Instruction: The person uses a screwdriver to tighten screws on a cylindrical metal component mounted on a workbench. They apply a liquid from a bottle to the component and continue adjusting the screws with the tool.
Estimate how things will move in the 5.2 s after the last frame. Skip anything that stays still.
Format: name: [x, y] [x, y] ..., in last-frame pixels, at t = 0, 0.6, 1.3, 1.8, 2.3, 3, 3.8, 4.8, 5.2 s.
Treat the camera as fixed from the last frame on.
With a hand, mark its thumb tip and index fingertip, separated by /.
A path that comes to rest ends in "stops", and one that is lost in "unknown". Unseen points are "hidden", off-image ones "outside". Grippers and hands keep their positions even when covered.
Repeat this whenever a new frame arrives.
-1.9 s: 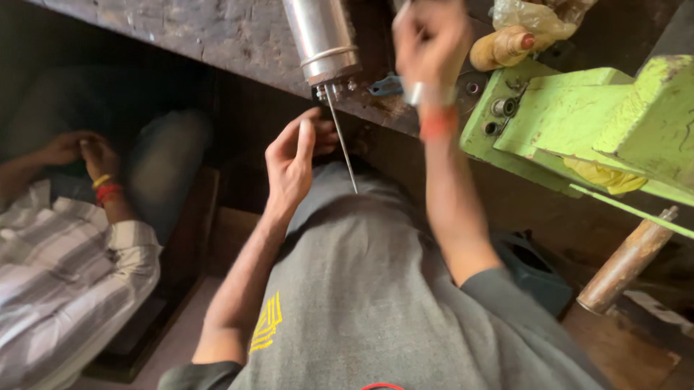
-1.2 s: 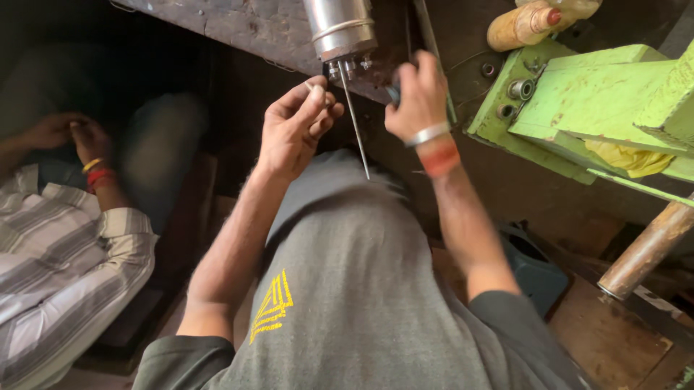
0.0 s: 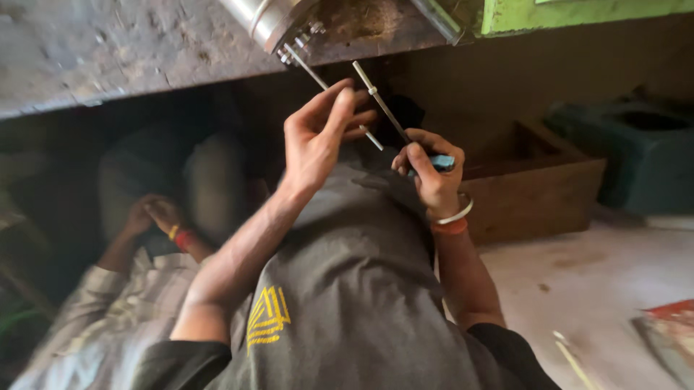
blue T-handle screwdriver: [432, 163] [389, 127] [382, 124] [368, 108] [381, 117] [365, 127] [366, 108] stops
small screw with nut: [364, 78] [301, 67] [308, 61] [307, 55] [305, 54] [305, 56] [303, 51] stops
left hand: [341, 106]/[346, 91] [301, 74]/[304, 69] [301, 66]/[307, 59] [305, 68]/[311, 60] [303, 70]/[310, 63] [304, 70]/[311, 65] [320, 69]/[326, 66] [289, 64]/[285, 67] [287, 63]/[288, 68]
right hand: [413, 146]/[406, 133] [365, 117]/[360, 105] [363, 107]/[361, 91] [362, 115]/[356, 91] [356, 106]/[354, 92] [349, 113]/[344, 88] [369, 101]/[348, 101] [374, 117]/[372, 89] [366, 114]/[353, 116]

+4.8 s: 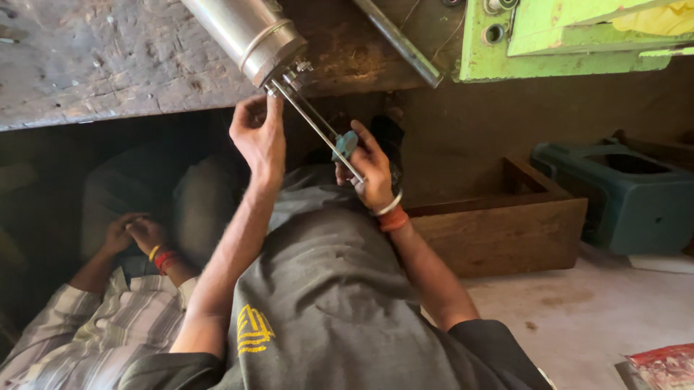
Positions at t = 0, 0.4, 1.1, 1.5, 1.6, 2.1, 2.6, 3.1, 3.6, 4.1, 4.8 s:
steel cylinder: [247, 35] [247, 35] [247, 35] [247, 35] [247, 35] [247, 35] [247, 35] [247, 35] [247, 35] [277, 29] [268, 17]
small screw with nut: [291, 81] [290, 78] [290, 77] [292, 73] [296, 74] [296, 74] [294, 76] [301, 70] hidden hidden hidden
left hand: [276, 92]/[272, 94] [275, 90]/[276, 95] [276, 88]/[280, 89] [279, 86]/[286, 89] [280, 87]/[286, 90] [283, 88]/[288, 87] [283, 88]/[291, 87] [287, 86]/[293, 89] [290, 80]/[295, 86] [251, 57]/outside [267, 55]/[308, 6]
right hand: [356, 147]/[356, 120] [349, 143]/[337, 145] [354, 146]/[338, 142] [356, 127]/[343, 137] [356, 137]/[355, 128] [358, 136]/[349, 123] [350, 146]/[351, 132] [362, 130]/[345, 140] [355, 140]/[351, 114] [332, 126]/[347, 111] [316, 162]/[365, 102]

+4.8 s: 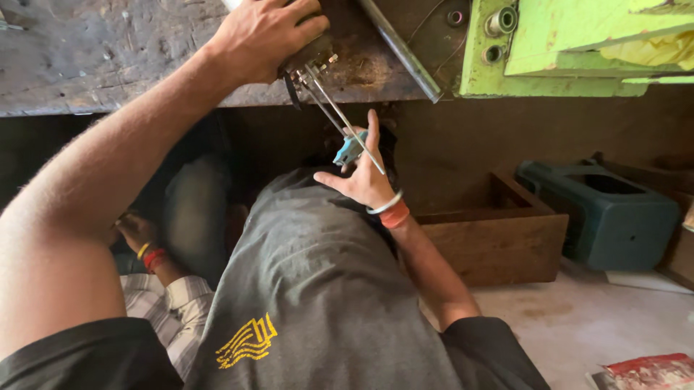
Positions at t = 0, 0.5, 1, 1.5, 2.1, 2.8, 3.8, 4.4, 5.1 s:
steel cylinder: [284, 27] [281, 26] [279, 26] [278, 24] [277, 25] [275, 21] [267, 17] [262, 5] [266, 9]
left hand: [279, 62]/[322, 19] [288, 60]/[327, 24] [288, 57]/[323, 26] [284, 61]/[326, 21] [289, 60]/[327, 23] [288, 56]/[323, 22] [282, 62]/[324, 24] [286, 59]/[325, 21] [276, 78]/[335, 31]
right hand: [321, 167]/[370, 112] [342, 125]/[332, 131] [355, 117]/[349, 131] [320, 168]/[347, 121] [350, 118]/[341, 126] [352, 117]/[346, 122] [347, 122]/[337, 120] [345, 118]/[341, 123] [324, 136]/[342, 137]

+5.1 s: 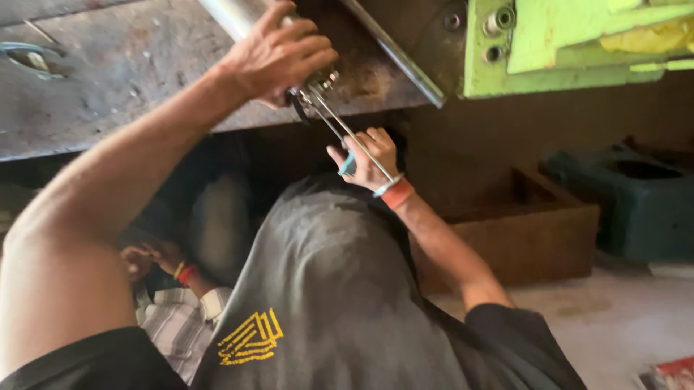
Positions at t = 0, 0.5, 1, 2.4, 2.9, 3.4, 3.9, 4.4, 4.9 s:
steel cylinder: [266, 32] [245, 22] [226, 31] [196, 42] [194, 47] [180, 40] [197, 35] [201, 38] [192, 42]
blue T-handle screwdriver: [348, 164] [359, 152] [353, 156] [370, 152] [372, 153] [357, 169] [359, 163] [350, 173] [359, 167]
left hand: [282, 95]/[333, 46] [281, 94]/[326, 50] [264, 113]/[312, 65] [277, 119]/[306, 86] [267, 127]/[302, 91] [279, 118]/[296, 95] [276, 127]/[306, 89] [274, 126]/[307, 84] [279, 121]/[302, 91]
right hand: [331, 146]/[348, 145] [335, 143]/[338, 146] [331, 136]/[334, 130] [348, 136]/[343, 140] [353, 128]/[360, 136] [355, 135]/[352, 146] [338, 170]/[347, 139] [337, 162]/[346, 157] [336, 164]/[352, 161]

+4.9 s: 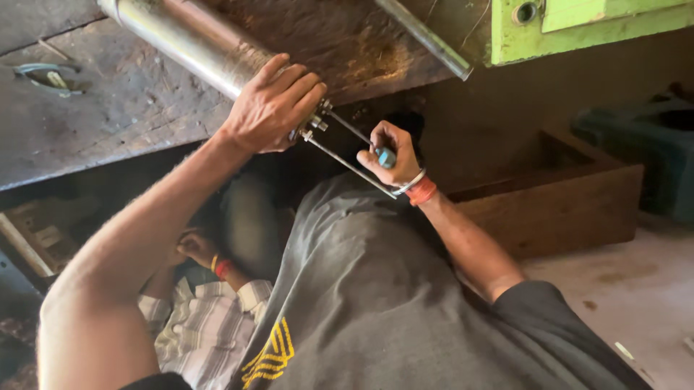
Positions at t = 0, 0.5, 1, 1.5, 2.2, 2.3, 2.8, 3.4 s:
steel cylinder: [206, 49] [226, 50] [229, 43] [235, 44] [235, 58] [238, 58] [257, 41] [249, 55]
blue T-handle screwdriver: [385, 157] [393, 137] [420, 129] [369, 55] stops
long thin metal rod: [351, 167] [351, 167] [351, 167] [342, 158] [359, 168] [360, 172] [364, 139] [359, 158]
left hand: [300, 119]/[321, 85] [305, 131]/[331, 69] [315, 124]/[331, 66] [317, 107]/[336, 56] [341, 151]/[349, 118] [332, 150]/[344, 133] [348, 120]/[354, 115] [336, 139]/[347, 130]
right hand: [361, 156]/[378, 151] [368, 142]/[379, 136] [403, 128]/[406, 94] [370, 140]/[366, 140] [380, 150]/[371, 172] [376, 152]/[369, 173] [381, 142]/[384, 134] [375, 164]/[380, 151]

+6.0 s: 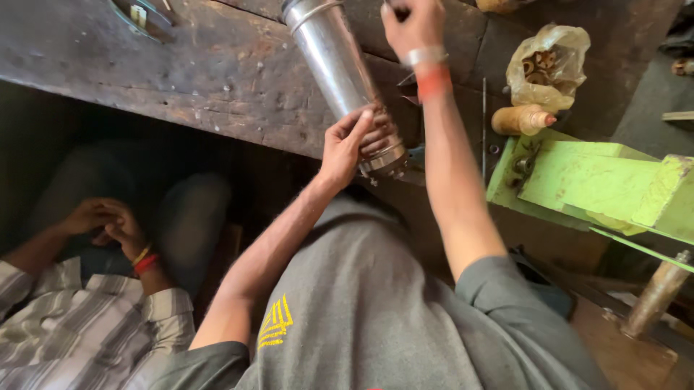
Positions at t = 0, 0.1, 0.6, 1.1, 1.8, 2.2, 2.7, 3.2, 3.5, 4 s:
steel cylinder: [340, 81] [342, 82] [352, 100] [358, 114] stops
blue T-handle screwdriver: [419, 153] [419, 153] [416, 152] [454, 216] [426, 220] [424, 205] [405, 216] [388, 217] [389, 214] [390, 222]
yellowish squeeze bottle with red tip: [520, 120] [520, 120] [520, 120] [520, 120] [520, 120] [520, 120] [520, 120] [518, 118] [498, 117] [465, 102]
small screw with nut: hidden [382, 46] [380, 122] [380, 131] [381, 133] [387, 125] [397, 126] [396, 129] [401, 126] [402, 132]
left hand: [367, 116]/[376, 105] [367, 116]/[375, 104] [375, 135]/[381, 124] [375, 135]/[383, 121] [381, 141]/[383, 124] [391, 145]/[396, 130] [394, 145]/[404, 137] [393, 146]/[402, 143] [395, 145]/[406, 144] [397, 149]/[408, 145]

